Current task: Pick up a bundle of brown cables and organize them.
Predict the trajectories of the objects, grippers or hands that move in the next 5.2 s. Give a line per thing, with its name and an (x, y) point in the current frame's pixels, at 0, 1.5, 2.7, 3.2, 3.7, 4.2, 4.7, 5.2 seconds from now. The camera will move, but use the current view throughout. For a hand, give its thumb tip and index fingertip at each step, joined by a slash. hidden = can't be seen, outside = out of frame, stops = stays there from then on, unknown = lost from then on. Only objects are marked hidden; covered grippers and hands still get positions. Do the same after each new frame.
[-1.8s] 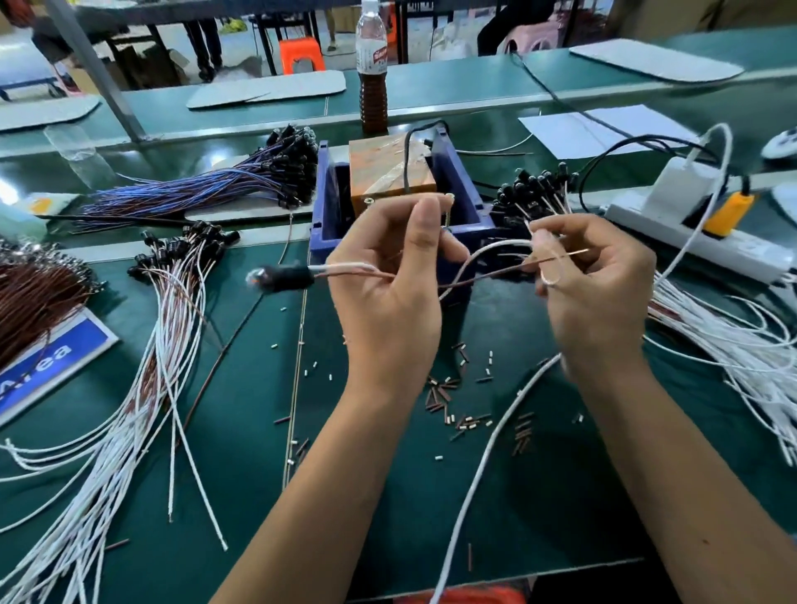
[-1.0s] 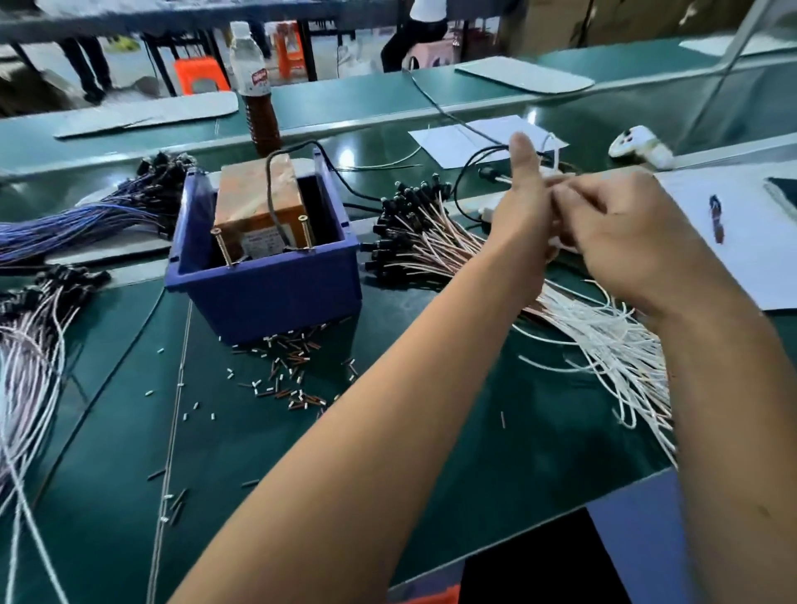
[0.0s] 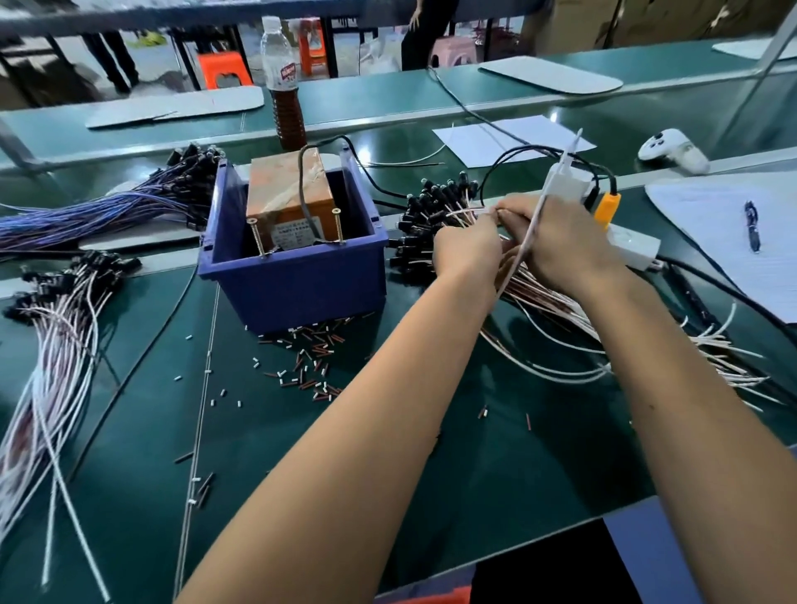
small lamp with brown and white leads: (511, 355) (501, 410) (523, 207) (503, 264) (538, 287) hidden hidden hidden
left hand: (492, 218)/(494, 236) (438, 244)/(446, 244) (494, 230)/(504, 243) (475, 258)/(497, 257) (484, 248)/(479, 258) (482, 252)/(479, 250) (470, 267)/(477, 254) (363, 362)/(374, 356)
right hand: (501, 211)/(496, 234) (534, 282)/(560, 305) (634, 190)/(600, 207) (517, 262)/(500, 262) (613, 293)/(617, 315) (577, 219)/(574, 220) (490, 262)/(488, 260) (367, 247)/(367, 258)

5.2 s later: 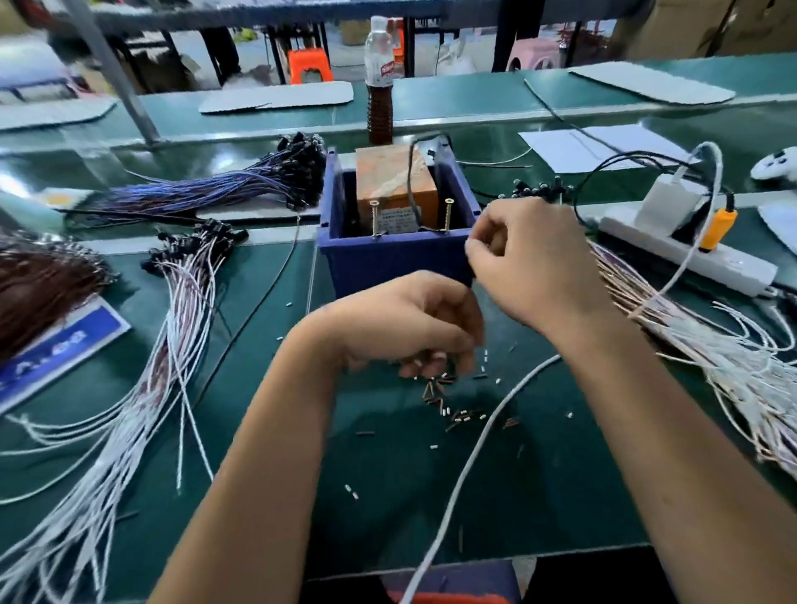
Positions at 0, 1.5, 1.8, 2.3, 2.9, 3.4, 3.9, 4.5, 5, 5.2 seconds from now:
small lamp with brown and white leads: hidden hidden (275, 64) (359, 265) (403, 293) (412, 299) (402, 294) (375, 298) (355, 435) (347, 458)

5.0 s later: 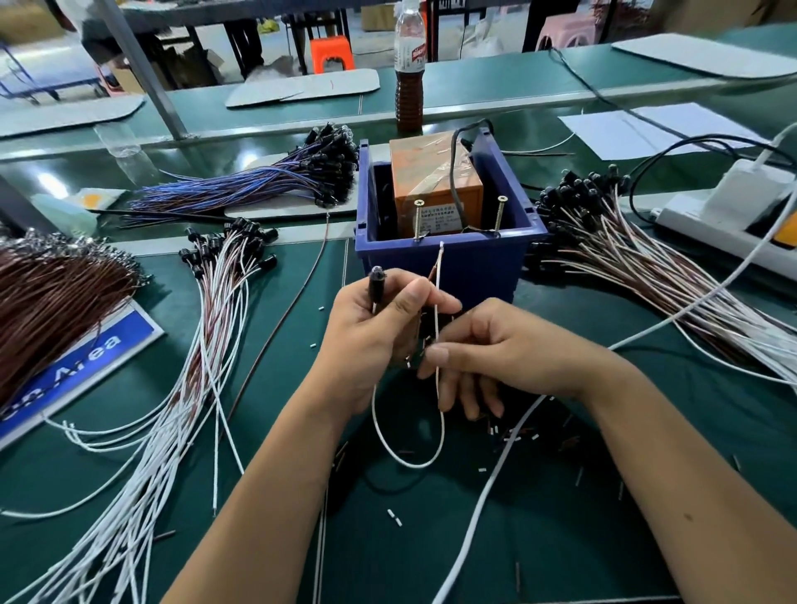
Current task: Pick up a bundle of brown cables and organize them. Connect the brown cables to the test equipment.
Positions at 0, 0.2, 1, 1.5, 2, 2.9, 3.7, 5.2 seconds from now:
small lamp with brown and white leads: (396, 456) (390, 485) (391, 503) (395, 481) (441, 397) (449, 392) (447, 393) outside
left hand: (421, 284)/(443, 305) (422, 293)/(432, 317) (428, 299)/(436, 321) (405, 285)/(418, 302) (403, 254)/(419, 261) (402, 249)/(411, 247) (396, 249)/(416, 253) outside
right hand: (427, 345)/(426, 373) (492, 251)/(458, 280) (474, 261)/(454, 274) (487, 258)/(490, 255) (472, 271)/(468, 270) (533, 251)/(512, 233) (532, 258)/(508, 232) outside

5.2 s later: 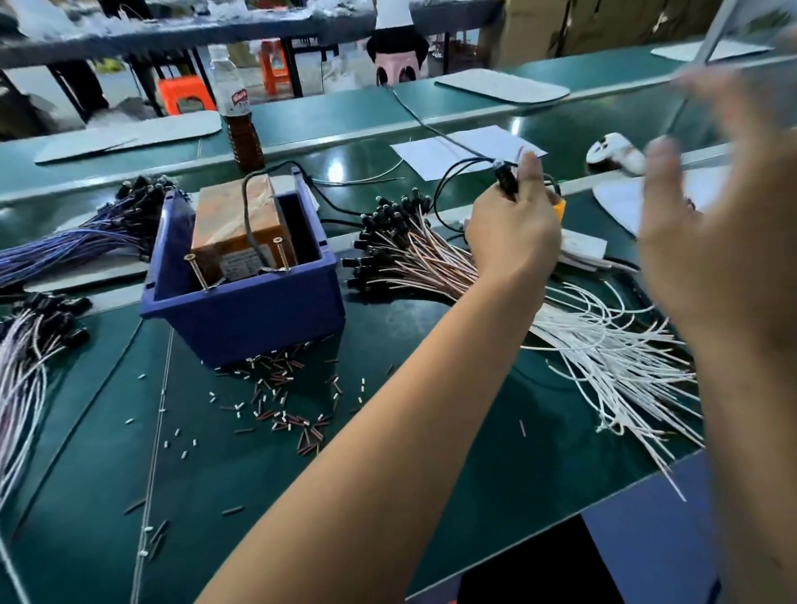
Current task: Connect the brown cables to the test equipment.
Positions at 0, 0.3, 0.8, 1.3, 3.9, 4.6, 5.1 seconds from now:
small lamp with brown and white leads: (513, 189) (548, 228) (508, 240) (467, 269) hidden hidden hidden
small lamp with brown and white leads: hidden hidden hidden hidden (93, 350) (260, 366) (249, 344)
left hand: (524, 154)/(555, 207) (530, 164)/(533, 243) (490, 216)/(494, 246) (445, 271)/(446, 275) (21, 249)/(27, 289) (256, 369)/(268, 369) (242, 355)/(258, 362)
right hand: (658, 137)/(684, 100) (575, 216)/(569, 246) (522, 247)/(509, 252) (477, 266)/(481, 275) (171, 307)/(198, 312) (265, 348)/(273, 355) (312, 310)/(303, 306)

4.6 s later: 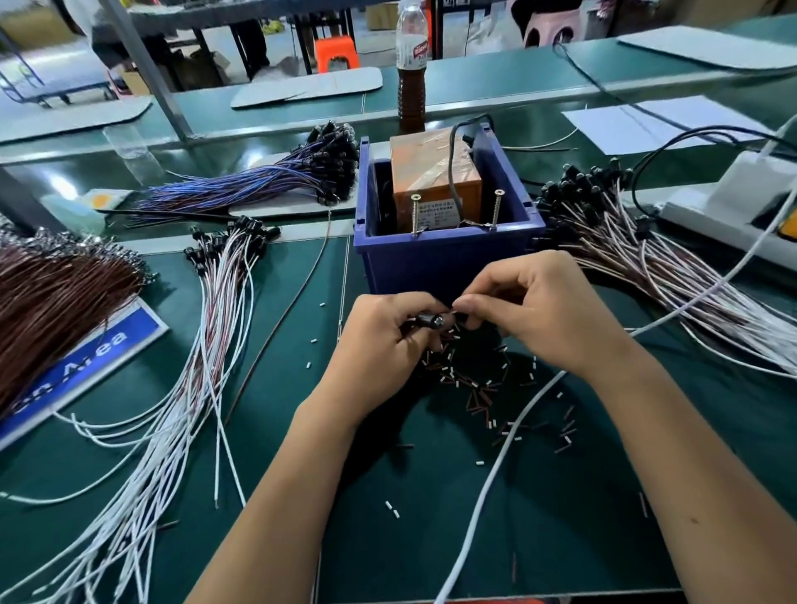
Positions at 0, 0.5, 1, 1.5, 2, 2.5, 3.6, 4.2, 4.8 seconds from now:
small lamp with brown and white leads: (442, 319) (446, 295) (432, 430) (356, 486) (360, 498) (375, 466) (464, 363) (458, 365) (619, 350)
left hand: (430, 321)/(450, 324) (431, 304)/(442, 314) (412, 277)/(441, 283) (426, 287)/(448, 303) (443, 297)/(465, 315) (419, 279)/(442, 287) (404, 248)/(414, 256) (403, 246)/(414, 251) (619, 184)/(629, 198)
right hand: (456, 302)/(461, 311) (534, 272)/(514, 267) (500, 288)/(492, 338) (454, 296)/(438, 311) (446, 306)/(442, 313) (450, 288)/(455, 327) (531, 241)/(512, 229) (527, 243)/(510, 221) (778, 182)/(776, 113)

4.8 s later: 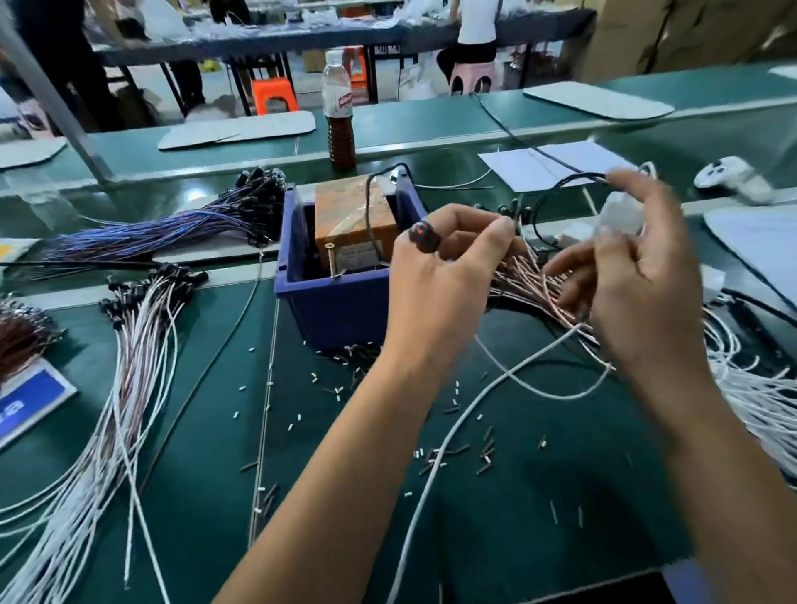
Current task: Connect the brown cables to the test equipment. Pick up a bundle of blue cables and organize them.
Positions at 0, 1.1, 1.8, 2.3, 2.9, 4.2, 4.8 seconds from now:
small lamp with brown and white leads: (511, 374) (625, 318) hidden hidden hidden hidden hidden
left hand: (496, 230)/(503, 243) (585, 289)/(580, 277) (548, 308)/(555, 265) (544, 313)/(551, 251) (447, 338)/(459, 354) unknown
right hand: (614, 225)/(603, 173) (767, 299)/(760, 319) (564, 264)/(567, 273) (635, 328)/(641, 342) (445, 260)/(442, 277) (114, 190)/(139, 177) (304, 216)/(292, 240)

